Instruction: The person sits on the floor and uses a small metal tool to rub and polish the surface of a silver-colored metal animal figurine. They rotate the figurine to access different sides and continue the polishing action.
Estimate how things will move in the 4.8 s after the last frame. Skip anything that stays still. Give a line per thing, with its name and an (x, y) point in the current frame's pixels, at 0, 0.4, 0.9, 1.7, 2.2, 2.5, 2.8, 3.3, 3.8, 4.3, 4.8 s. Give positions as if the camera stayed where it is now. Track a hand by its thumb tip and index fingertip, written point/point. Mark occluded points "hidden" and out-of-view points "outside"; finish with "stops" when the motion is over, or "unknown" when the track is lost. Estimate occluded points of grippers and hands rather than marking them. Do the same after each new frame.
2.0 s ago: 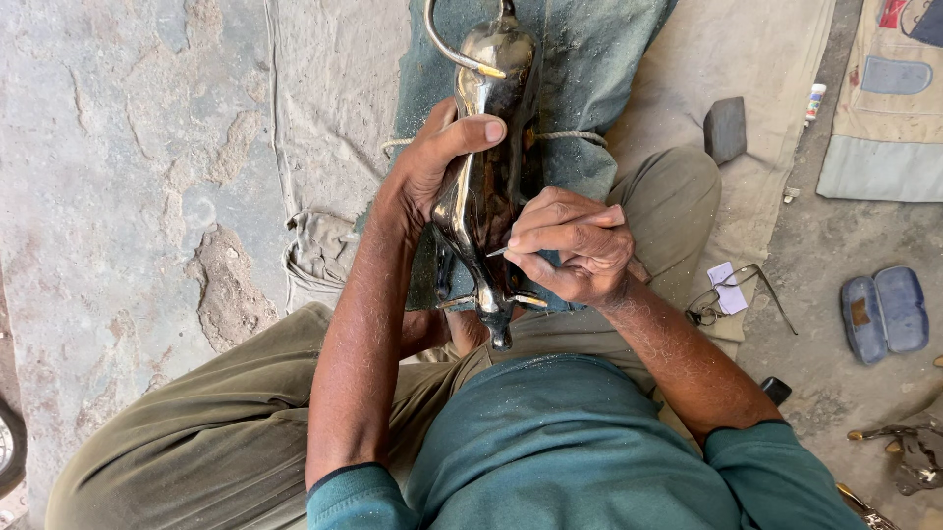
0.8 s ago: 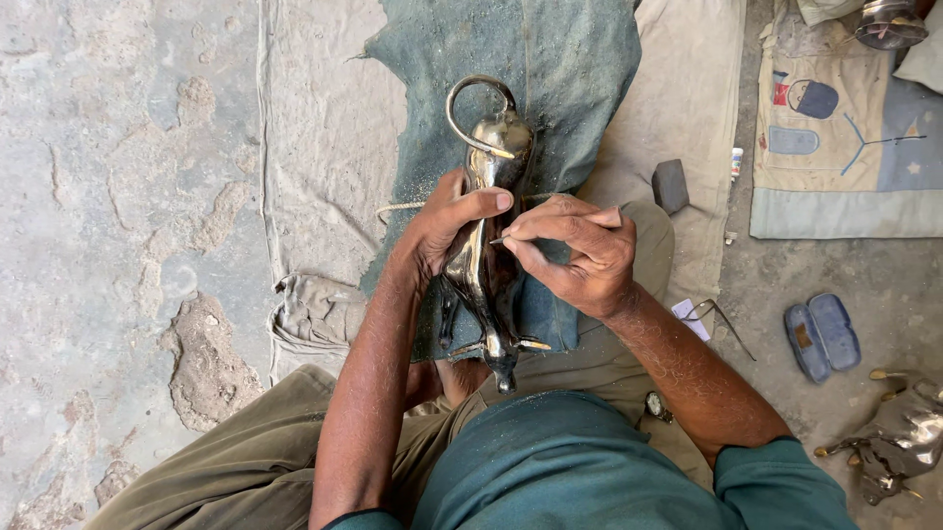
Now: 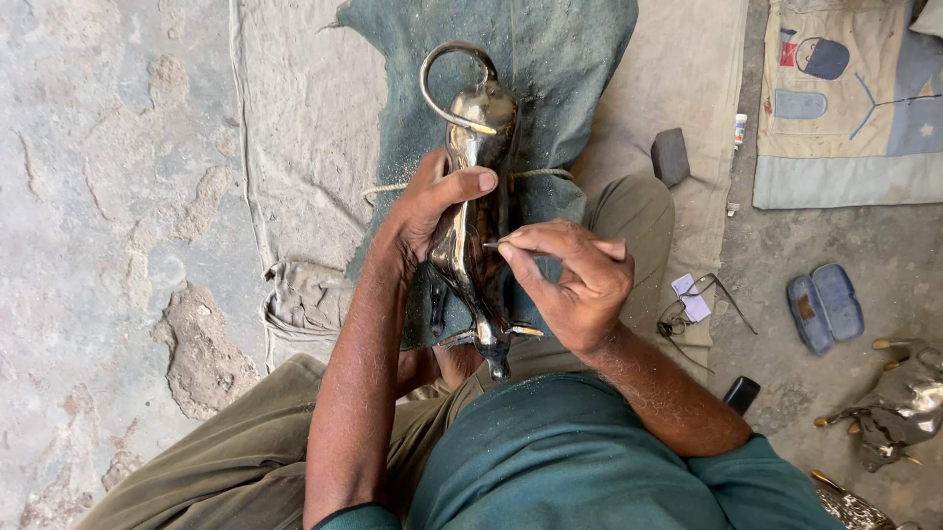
shiny metal bull figurine: (474, 224) (471, 223) (475, 226) (463, 232) (462, 229) (459, 232) (460, 235) (459, 232) (466, 236) (481, 267) (472, 296)
small wooden-handled metal tool: (548, 246) (544, 244) (550, 264) (535, 259) (534, 258) (532, 261) (535, 270) (534, 276) (541, 285) (631, 287) (600, 337)
left hand: (486, 179)/(485, 159) (487, 182)/(488, 159) (490, 185)/(495, 161) (474, 191)/(471, 165) (473, 188)/(472, 162) (470, 194)/(468, 166) (472, 197)/(471, 168) (469, 196)/(464, 168) (475, 200)/(478, 174) (501, 256)/(467, 198) (486, 299)/(433, 268)
right hand: (507, 249)/(519, 237) (501, 244)/(510, 232) (511, 267)/(519, 262) (497, 273)/(509, 261) (495, 272)/(509, 260) (494, 276)/(507, 264) (498, 284)/(509, 278) (495, 293)/(508, 289) (506, 305)/(517, 301) (591, 295)/(602, 292) (556, 336)/(578, 327)

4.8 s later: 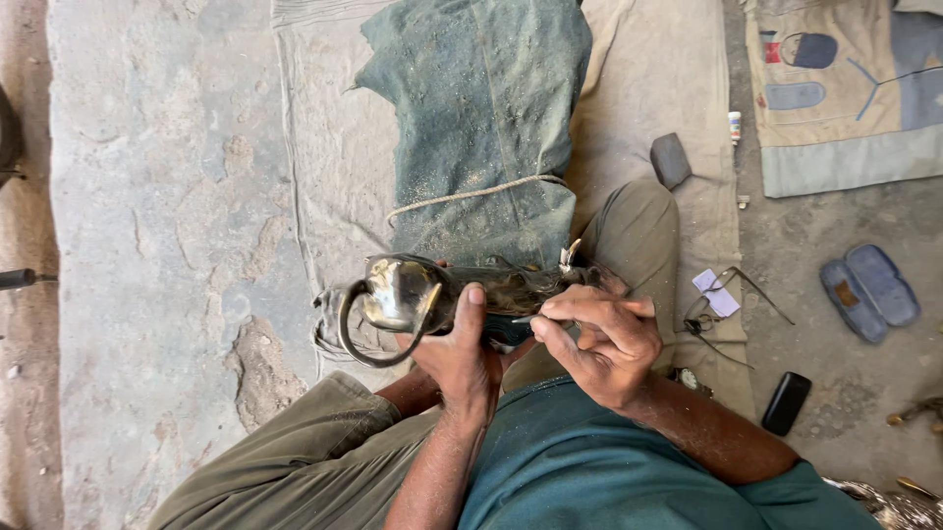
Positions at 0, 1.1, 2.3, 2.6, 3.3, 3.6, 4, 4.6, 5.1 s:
shiny metal bull figurine: (464, 291) (483, 298) (484, 298) (482, 297) (482, 295) (481, 291) (454, 264) (450, 237) (512, 212)
small wooden-handled metal tool: (581, 314) (596, 320) (596, 319) (595, 320) (595, 324) (636, 317) (613, 236) (598, 222) (546, 298)
left hand: (475, 291)/(429, 271) (496, 293)/(439, 280) (503, 296)/(434, 285) (505, 294)/(441, 283) (506, 292)/(438, 284) (503, 288)/(436, 275) (437, 246)/(404, 241) (412, 201)/(416, 198) (476, 160)/(536, 161)
right hand: (541, 318)/(557, 305) (559, 317)/(571, 308) (558, 318)/(570, 309) (557, 322)/(568, 313) (555, 323)/(560, 318) (619, 307)/(618, 310) (595, 238)/(598, 218) (594, 213)/(592, 201) (516, 336)/(508, 326)

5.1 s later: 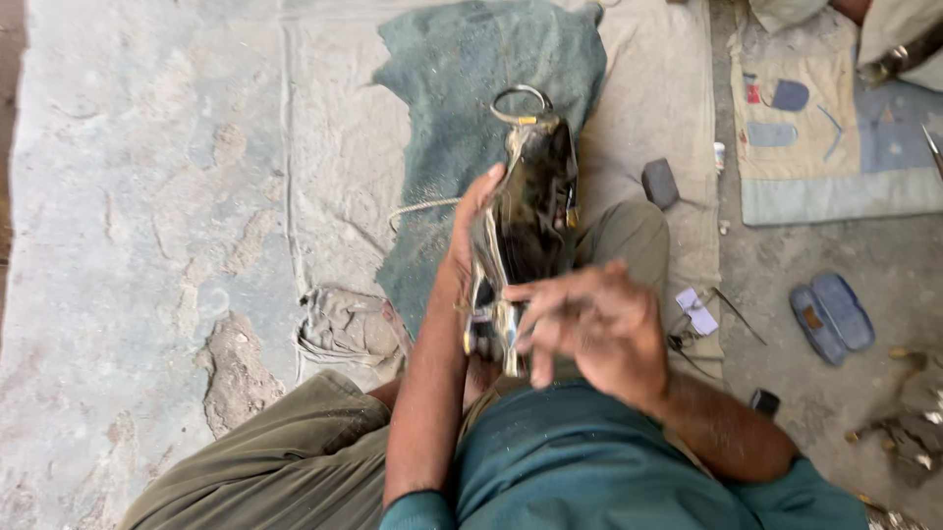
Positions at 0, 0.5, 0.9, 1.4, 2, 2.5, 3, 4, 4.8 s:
shiny metal bull figurine: (523, 218) (539, 216) (528, 218) (541, 248) (543, 247) (544, 248) (544, 248) (544, 254) (515, 241)
small wooden-handled metal tool: (567, 294) (534, 249) (529, 242) (550, 240) (532, 264) (532, 265) (545, 266) (665, 145) (684, 154)
left hand: (493, 165)/(549, 172) (474, 192)/(489, 190) (487, 281)/(468, 258) (457, 293)/(461, 275) (462, 294)/(466, 275) (463, 295)/(469, 276) (464, 295)/(468, 276) (458, 290)/(452, 267) (418, 266)/(426, 262)
right hand: (534, 332)/(529, 320) (531, 255)/(528, 242) (533, 239)/(530, 225) (513, 268)/(517, 254) (501, 274)/(497, 265) (500, 278)/(497, 268) (511, 280)/(507, 272) (640, 153)/(659, 138) (635, 151)/(677, 135)

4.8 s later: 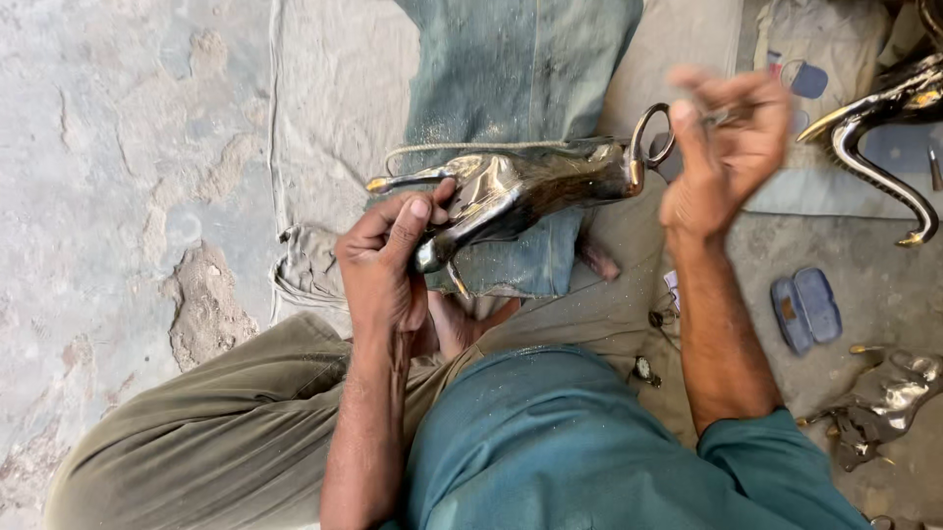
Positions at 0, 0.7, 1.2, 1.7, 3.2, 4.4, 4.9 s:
shiny metal bull figurine: (528, 191) (537, 182) (537, 197) (524, 193) (516, 203) stops
small wooden-handled metal tool: (722, 115) (555, 197) (577, 177) (560, 211) (546, 181) stops
left hand: (421, 207)/(429, 205) (466, 201)/(467, 183) (507, 218)/(507, 202) (491, 226)/(483, 205) (500, 234)/(494, 216) stops
right hand: (669, 106)/(718, 93) (520, 219)/(517, 203) (540, 197)/(538, 187) (525, 225)/(518, 213) (521, 214)/(515, 205) (521, 205)/(517, 193) (526, 208)/(522, 199)

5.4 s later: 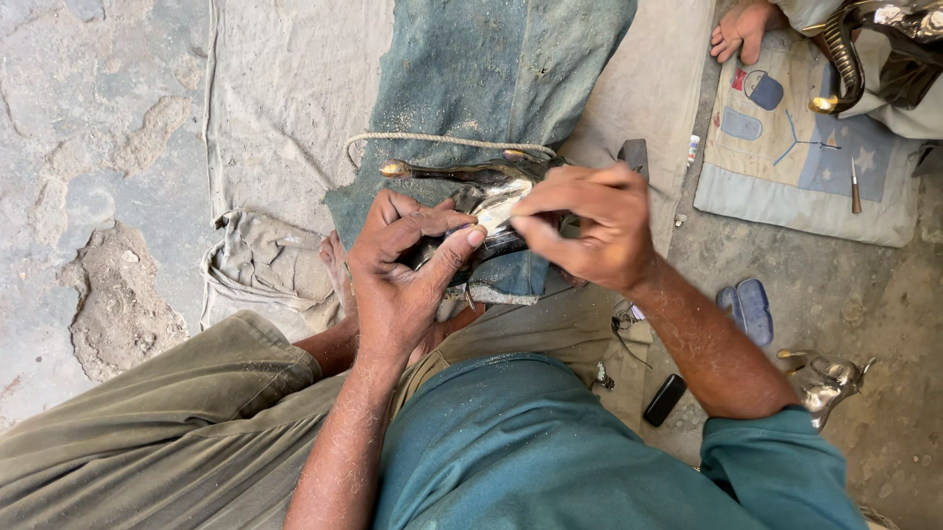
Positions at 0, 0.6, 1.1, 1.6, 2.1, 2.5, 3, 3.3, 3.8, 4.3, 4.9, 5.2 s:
shiny metal bull figurine: (504, 206) (531, 205) (508, 170) (503, 188) (486, 202) (492, 199) (503, 194) stops
small wooden-handled metal tool: (563, 199) (665, 162) (571, 20) (541, 26) (635, 76) (594, 228) (581, 225) (584, 225) (583, 218) (581, 229) (589, 232) (582, 228)
left hand: (480, 240)/(471, 220) (457, 273)/(449, 260) (516, 351)/(508, 328) (493, 134)/(411, 102) (504, 112)/(466, 102) (508, 110)/(465, 88) (516, 106)/(468, 82) (520, 108)/(473, 82) (522, 106)/(471, 76) stops
right hand: (535, 207)/(530, 205) (672, 111)/(695, 127) outside outside/(520, 5) (573, 127)/(623, 46) (544, 235)/(564, 218) (542, 221)/(557, 200) (545, 220)/(554, 209) (544, 214)/(553, 202) (542, 229)/(545, 215) (555, 237)/(569, 229) (545, 230)/(554, 219)

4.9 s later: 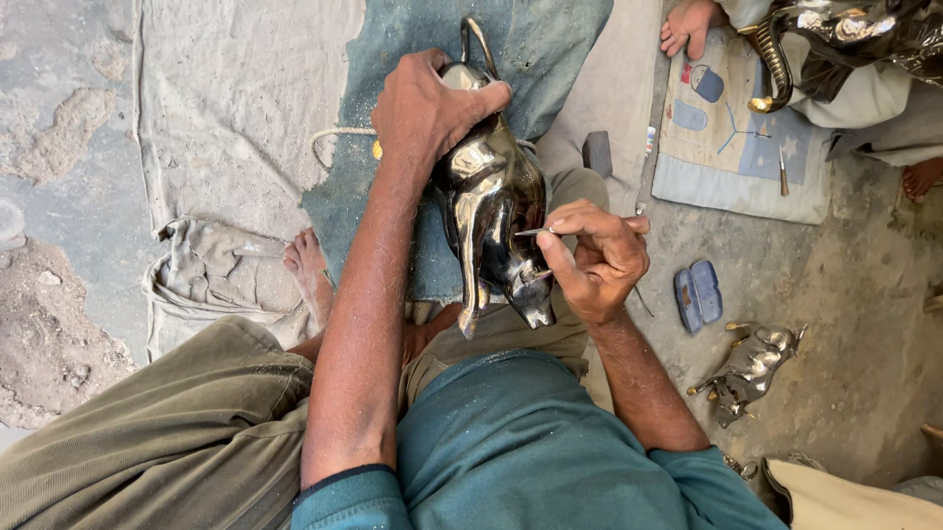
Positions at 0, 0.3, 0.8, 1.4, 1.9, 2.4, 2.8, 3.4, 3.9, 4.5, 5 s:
small wooden-handled metal tool: (581, 228) (573, 224) (570, 228) (568, 231) (568, 238) (571, 235) (572, 218) (572, 216) (568, 227) (573, 247) (574, 251)
right hand: (546, 234)/(562, 225) (536, 227)/(546, 216) (530, 228)/(545, 217) (529, 235)/(542, 226) (530, 244)/(540, 238) (536, 237)/(547, 226) (536, 217)/(547, 205) (534, 216)/(547, 205) (532, 232)/(543, 222) (534, 240)/(549, 233) (532, 246)/(546, 240)

